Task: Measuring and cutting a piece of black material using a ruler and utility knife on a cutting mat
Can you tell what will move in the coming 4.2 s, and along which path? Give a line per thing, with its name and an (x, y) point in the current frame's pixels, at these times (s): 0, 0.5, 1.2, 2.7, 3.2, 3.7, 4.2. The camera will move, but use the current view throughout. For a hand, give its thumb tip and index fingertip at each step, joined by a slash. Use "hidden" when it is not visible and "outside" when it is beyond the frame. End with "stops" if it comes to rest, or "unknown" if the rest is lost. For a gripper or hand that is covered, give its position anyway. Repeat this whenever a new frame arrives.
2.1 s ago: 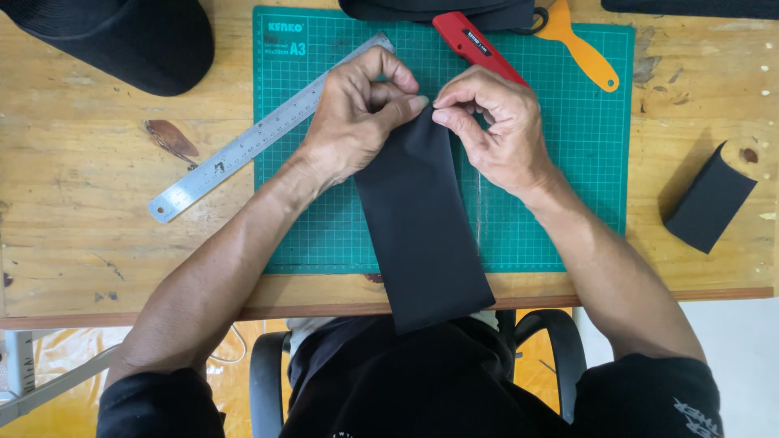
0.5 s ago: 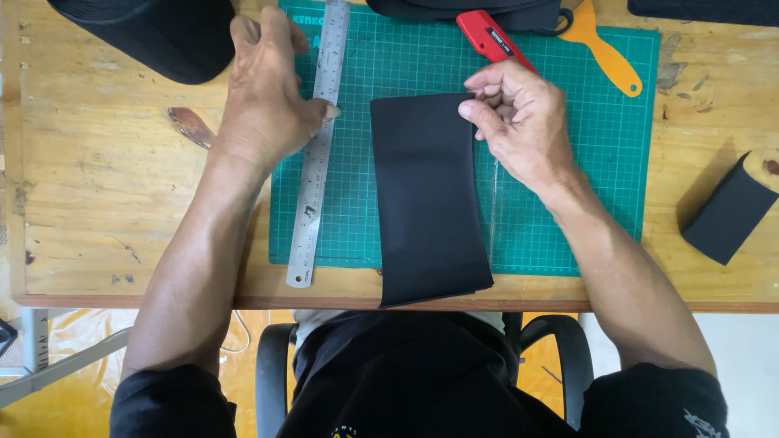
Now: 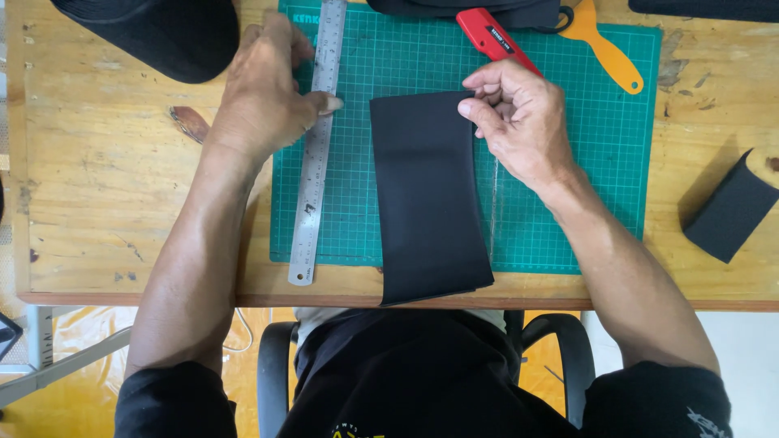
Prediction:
black material strip: (428, 197) (428, 197) (427, 197) (420, 197) (414, 197) (405, 181) (401, 174)
steel ruler: (318, 142) (303, 131) (303, 132) (424, 192) (428, 186) (415, 171) (423, 176)
left hand: (336, 107)/(303, 57) (312, 83)/(266, 53) (307, 74)/(284, 50) (428, 174)/(420, 122) (438, 161)/(430, 105) (418, 162)/(415, 92) (427, 231)/(421, 101)
right hand: (460, 103)/(464, 89) (461, 104)/(462, 91) (461, 104)/(471, 97) (449, 154)/(462, 133) (449, 224)/(452, 186) (441, 231)/(438, 209) (456, 258)/(450, 235)

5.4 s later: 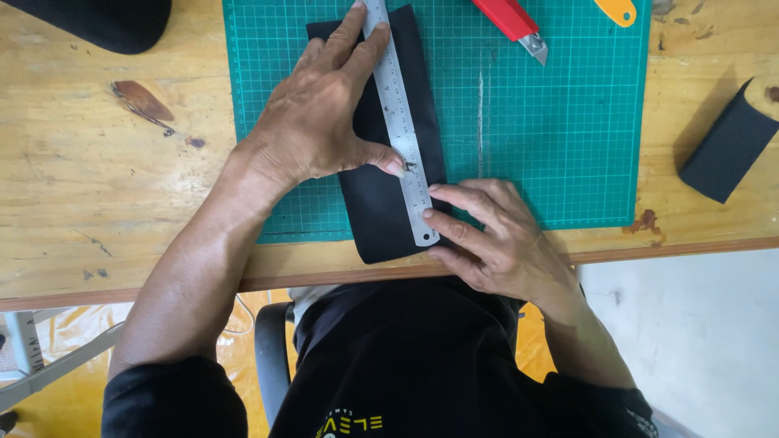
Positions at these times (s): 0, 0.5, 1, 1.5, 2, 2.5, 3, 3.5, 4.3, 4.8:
black material strip: (380, 135) (378, 127) (380, 136) (365, 123) (364, 122) (366, 123) stops
steel ruler: (394, 107) (392, 96) (399, 107) (384, 95) (388, 111) (394, 114) stops
left hand: (397, 177)/(382, 26) (394, 166)/(370, 24) (402, 124)/(371, 26) (305, 29)/(315, 4) (395, 94)/(372, 37) (418, 146)/(381, 51) (415, 147)/(382, 53) (413, 189)/(381, 49) (417, 193)/(387, 43) (421, 196)/(381, 43)
right hand: (427, 250)/(426, 214) (427, 224)/(428, 198) (425, 218)/(432, 181) (396, 219)/(399, 178) (393, 234)/(403, 195) (416, 250)/(418, 206) (416, 254)/(417, 206) (420, 265)/(425, 217) (437, 221)/(434, 216) (441, 221)/(435, 216)

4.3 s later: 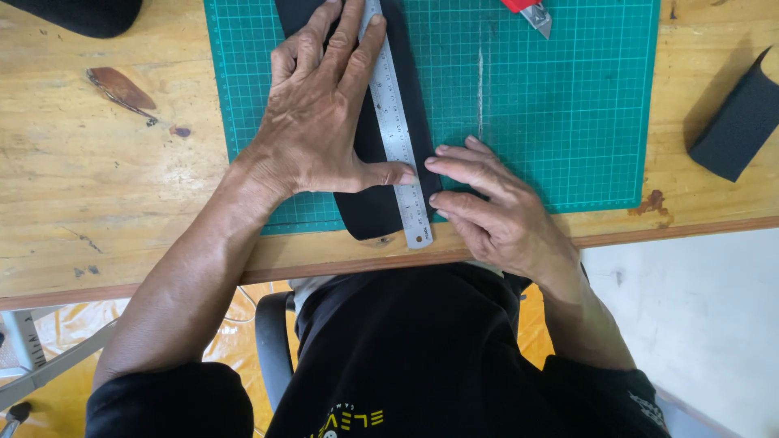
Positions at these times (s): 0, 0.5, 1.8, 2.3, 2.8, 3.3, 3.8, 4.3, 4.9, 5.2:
left hand: (416, 180)/(379, 20) (420, 183)/(374, 20) (406, 163)/(369, 24) (405, 169)/(372, 23) (411, 188)/(379, 31) (416, 192)/(379, 30) (417, 195)/(380, 34) (423, 162)/(379, 36) (410, 173)/(368, 30) (411, 173)/(372, 31)
right hand: (437, 209)/(433, 204) (441, 210)/(434, 204) outside outside (390, 34)/outside (428, 206)/(439, 206) (423, 202)/(433, 200) (418, 212)/(432, 204) (429, 70)/(429, 59) outside

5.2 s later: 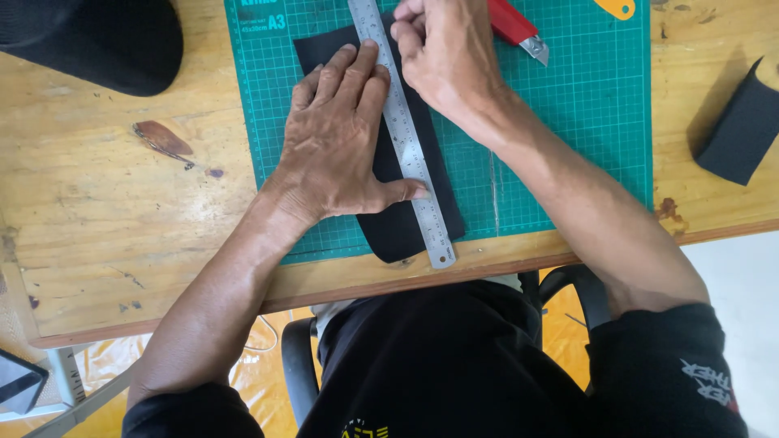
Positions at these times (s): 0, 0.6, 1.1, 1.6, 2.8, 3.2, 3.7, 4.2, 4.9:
red utility knife: (498, 13) (498, 13) (498, 13) (498, 13) (505, 16) (560, 132) (507, 122) (459, 110) (514, 123)
left hand: (425, 195)/(382, 69) (422, 198)/(385, 68) (419, 197)/(384, 66) (422, 204)/(383, 68) (425, 205)/(383, 73) (426, 200)/(390, 76) (423, 177)/(381, 78) (428, 195)/(384, 93) (423, 205)/(384, 103)
right hand: (397, 23)/(402, 18) (395, 22)/(395, 26) (394, 29)/(404, 33) (455, 231)/(457, 227) (518, 32)/(501, 2) (568, 159)/(576, 119) (522, 137)/(537, 101) (467, 137)/(480, 70) (493, 152)/(509, 109)

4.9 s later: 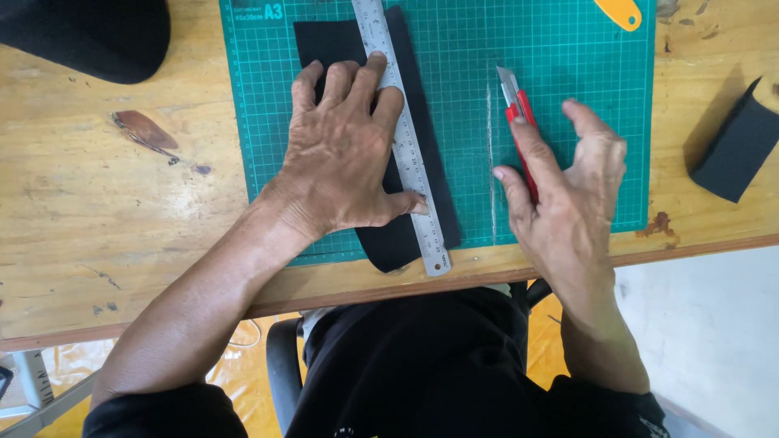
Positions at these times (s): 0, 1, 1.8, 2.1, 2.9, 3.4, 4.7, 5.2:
red utility knife: (526, 139) (526, 145) (526, 145) (526, 145) (526, 145) (526, 145) (495, 133) (415, 93)
right hand: (495, 162)/(514, 119) (465, 206)/(452, 186) (465, 224)/(451, 190) (451, 230)/(453, 190) (447, 228)/(441, 233) (412, 16)/(410, 5) (491, 153)/(509, 122) (416, 114)/(428, 42)

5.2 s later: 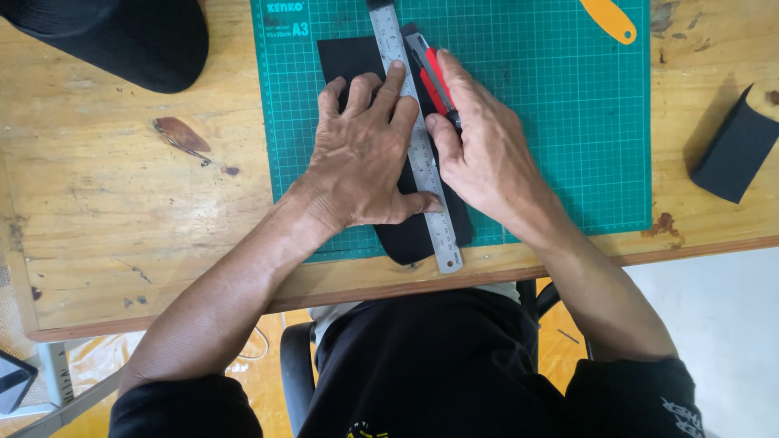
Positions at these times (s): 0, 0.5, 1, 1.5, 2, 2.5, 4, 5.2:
red utility knife: (437, 88) (431, 86) (423, 84) (416, 78) (416, 78) (418, 77) (442, 204) (475, 297)
right hand: (432, 117)/(443, 51) (431, 112)/(436, 48) (427, 123)/(431, 42) (423, 137)/(415, 47) (423, 133)/(415, 49) (431, 135)/(415, 45) (462, 242)/(443, 160) (489, 327)/(468, 252)

